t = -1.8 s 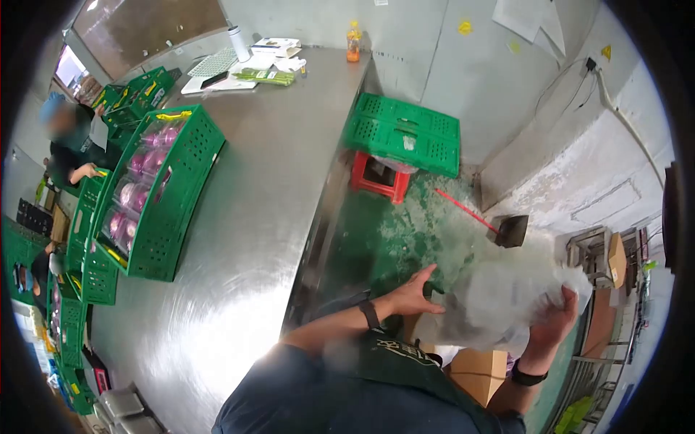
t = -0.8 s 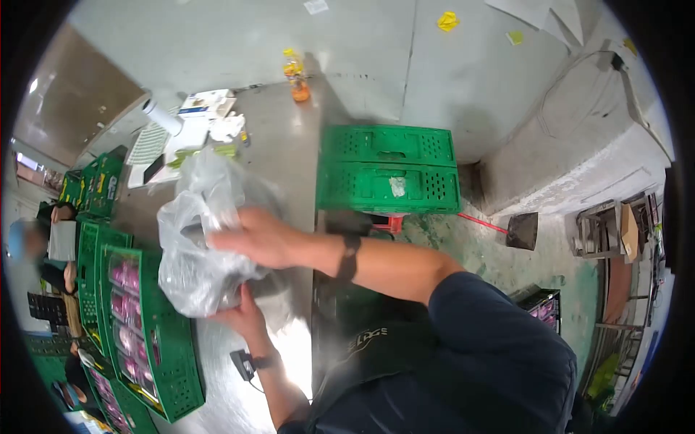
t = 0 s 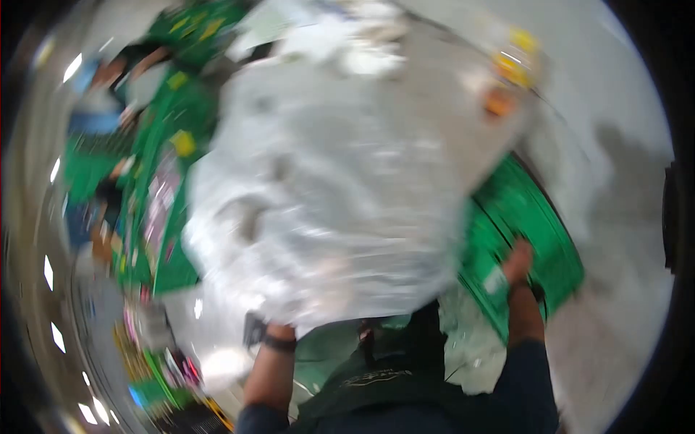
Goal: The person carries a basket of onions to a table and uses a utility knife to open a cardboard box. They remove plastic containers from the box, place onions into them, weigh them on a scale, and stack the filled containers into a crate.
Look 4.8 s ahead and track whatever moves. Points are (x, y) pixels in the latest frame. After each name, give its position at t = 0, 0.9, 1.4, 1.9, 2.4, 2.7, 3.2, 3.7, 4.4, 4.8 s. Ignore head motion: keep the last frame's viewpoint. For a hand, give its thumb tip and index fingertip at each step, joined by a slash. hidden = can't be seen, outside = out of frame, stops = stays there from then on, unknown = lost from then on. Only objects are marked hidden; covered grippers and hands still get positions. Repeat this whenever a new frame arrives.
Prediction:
translucent plastic bag: (326, 195) (275, 238) stops
green folding crate: (519, 247) (451, 351) (279, 376) (221, 364) (199, 362) (191, 356) (180, 368) (183, 363) (196, 368) (196, 369)
left hand: (294, 264)/(281, 248) (243, 358)/(229, 342) (221, 401)/(221, 397) (219, 408)/(219, 406) (206, 366)/(199, 361) (199, 369)/(197, 366) (194, 400)/(189, 398) (197, 401)/(195, 399) stops
right hand: (511, 245)/(519, 234) (463, 396)/(475, 366) (306, 413)/(293, 388) (218, 368)/(209, 353) (169, 337)/(166, 333) (162, 325)/(158, 321) (197, 342)/(192, 331) (172, 336)/(164, 325) (207, 359)/(211, 350) (192, 347)/(200, 339)

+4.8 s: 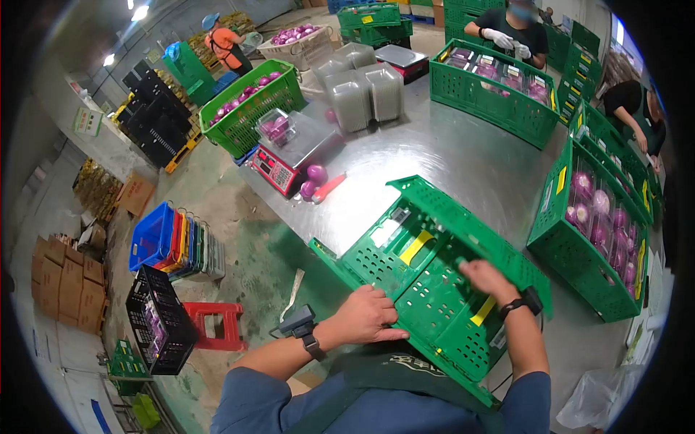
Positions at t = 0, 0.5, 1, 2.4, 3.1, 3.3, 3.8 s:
green folding crate: (437, 288) (446, 276) (435, 285) (449, 270) (401, 252) (397, 230) (409, 216)
left hand: (404, 335)/(382, 323) (379, 309)/(379, 295) (412, 280)/(428, 274) (369, 221)/(357, 212) (308, 280)/(296, 279) (323, 274)/(322, 281) (308, 265)/(299, 243)
right hand: (466, 266)/(474, 274) (502, 254)/(521, 229) (494, 269)/(517, 243) (547, 339)/(560, 320) (528, 288)/(541, 271) (528, 228)/(546, 219) (415, 305)/(449, 270)

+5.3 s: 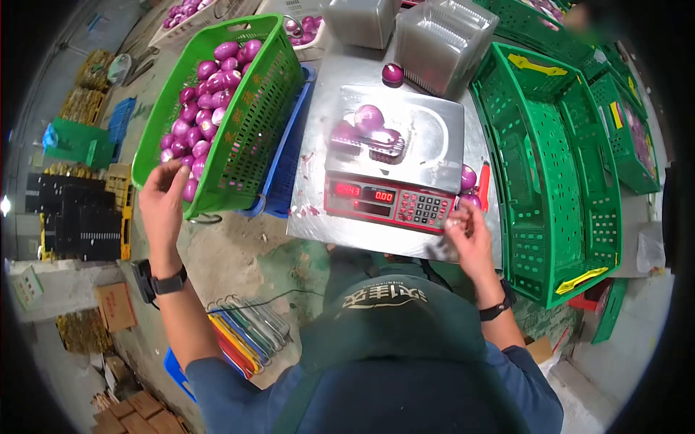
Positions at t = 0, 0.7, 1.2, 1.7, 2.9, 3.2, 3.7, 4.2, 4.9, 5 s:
clear clamshell pack of onions: (369, 130) (375, 128) (593, 114) (555, 105) (548, 109) stops
clear plastic clamshell container: hidden hidden hidden hidden hidden hidden (424, 25) (421, 27) (338, 115) (316, 110)
large peeled red onion: hidden hidden hidden hidden hidden (203, 168) (203, 168) (203, 155) (203, 133) (214, 124)
left hand: (185, 170)/(182, 166) (224, 150)/(224, 125) (222, 147)/(219, 134) (231, 141)/(221, 128) (207, 118)/(211, 134) (172, 132)/(170, 135) (205, 146)/(202, 142) (197, 154)/(188, 159) (183, 124)/(197, 126) (189, 119)/(207, 125)
right hand: (447, 224)/(460, 203) (390, 123)/(422, 133) (604, 114)/(619, 128) (565, 103)/(579, 108) (537, 159)/(541, 174) (535, 158)/(549, 161) (422, 23)/(433, 28) (413, 31)/(433, 36) (312, 164)/(317, 119) (281, 165)/(291, 102)

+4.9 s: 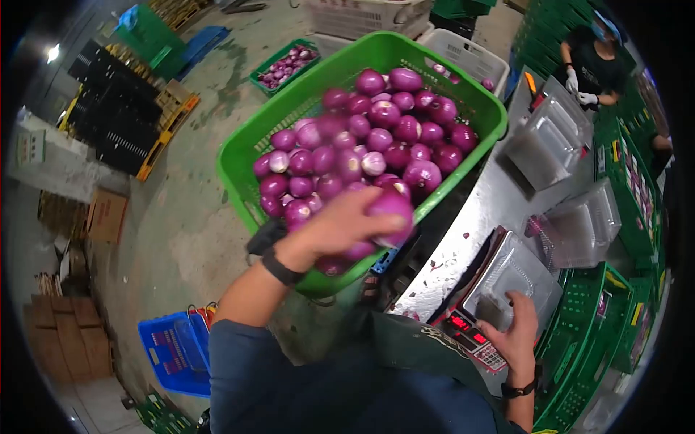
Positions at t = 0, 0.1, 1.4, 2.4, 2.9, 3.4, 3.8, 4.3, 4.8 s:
clear plastic clamshell container: (513, 284) (510, 282) (509, 291) (509, 291) (507, 295) (517, 296) (516, 302) (611, 325) (582, 351)
large peeled red onion: (389, 215) (420, 228) (529, 308) (513, 313) (513, 313) (513, 313) (513, 313) (608, 329) (581, 355)
peeled red onion: hidden hidden (482, 251) (520, 287) (520, 287) (520, 287) (520, 287) (607, 305) (585, 345)
peeled red onion: (358, 248) (384, 265) (449, 285) (498, 293) (498, 293) (498, 293) (498, 293) (590, 328) (575, 350)
left hand: (404, 222)/(393, 209) (434, 243)/(417, 230) (510, 277)/(513, 246) (520, 268)/(518, 262) (480, 273)/(477, 266) (486, 304)/(489, 300) (491, 306)/(489, 301) (539, 344)/(542, 334) (405, 283)/(365, 271)
right hand: (481, 327)/(508, 293) (470, 328)/(511, 278) (526, 323)/(554, 307) (542, 326)/(552, 321) (561, 296)/(563, 292) (542, 320)/(563, 297) (528, 343)/(535, 328) (614, 341)/(618, 337) (593, 352)/(592, 359)

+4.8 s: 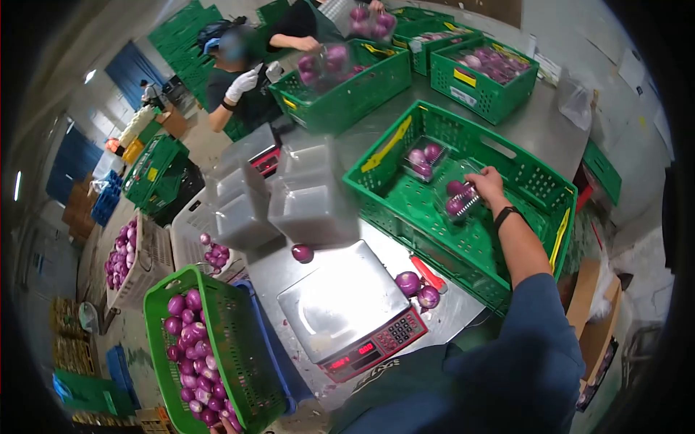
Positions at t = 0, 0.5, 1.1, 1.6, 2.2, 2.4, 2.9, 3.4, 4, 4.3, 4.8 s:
clear plastic clamshell container: (460, 194) (457, 174) stops
clear plastic clamshell container: hidden hidden (312, 193) (303, 181) (322, 316) (310, 325) (307, 317) stops
large peeled red onion: (468, 192) (467, 182) (465, 171) stops
peeled red onion: (455, 206) (456, 198) (457, 190) stops
large peeled red onion: hidden hidden hidden (235, 406) (235, 406) (234, 407) (222, 403) (251, 382) (262, 366) (278, 351) (328, 310)
peeled red onion: hidden hidden hidden hidden hidden hidden hidden hidden hidden (187, 411) (194, 373)
left hand: (223, 412)/(223, 420) (228, 412)/(228, 422) (232, 419)/(231, 423) (193, 422)/(189, 424) (217, 427)/(208, 418) (230, 430)/(219, 419) (199, 413)/(206, 404) (193, 398)/(185, 399) (224, 428)/(207, 422) (199, 412)/(198, 416) (177, 376)/(190, 361)
right hand: (467, 176)/(481, 171) (445, 190)/(452, 166) (295, 219)/(299, 215) (288, 230)/(298, 222) (313, 375)/(298, 358) (284, 381)/(272, 370) (223, 425)/(195, 405) (228, 400)/(229, 373) (239, 381)/(244, 354) (257, 370)/(259, 337) (312, 336)/(312, 298)

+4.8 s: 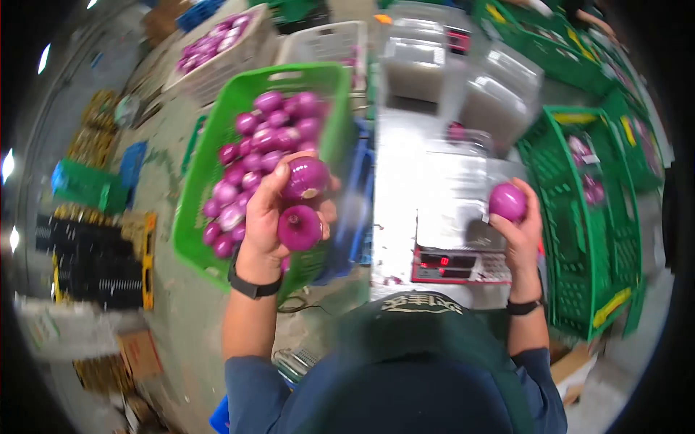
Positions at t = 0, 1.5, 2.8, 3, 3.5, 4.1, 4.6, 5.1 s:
clear plastic clamshell container: (456, 206) (459, 212) (590, 182) (627, 196) (600, 234) (599, 235) (610, 234) (610, 234)
large peeled red onion: (507, 203) (481, 228) (604, 195) (635, 206) (609, 233) hidden hidden hidden
peeled red onion: (305, 178) (458, 205) (572, 169) (622, 185) (594, 227) (596, 228) hidden hidden
peeled red onion: (299, 227) (451, 228) (578, 202) (621, 207) (597, 242) hidden hidden hidden
left hand: (279, 169)/(315, 156) (415, 233)/(411, 226) (474, 243)/(472, 234) (422, 256)/(416, 250) (390, 316)/(385, 317) (400, 330)/(395, 332) (435, 300)/(427, 301) (328, 327)/(326, 306)
right hand: (493, 217)/(513, 181) (498, 171)/(506, 162) (613, 201)/(621, 197) (636, 206)/(643, 212) (613, 228)/(620, 232) (606, 225)/(616, 230) (575, 135)/(579, 124) (495, 97)/(502, 101)

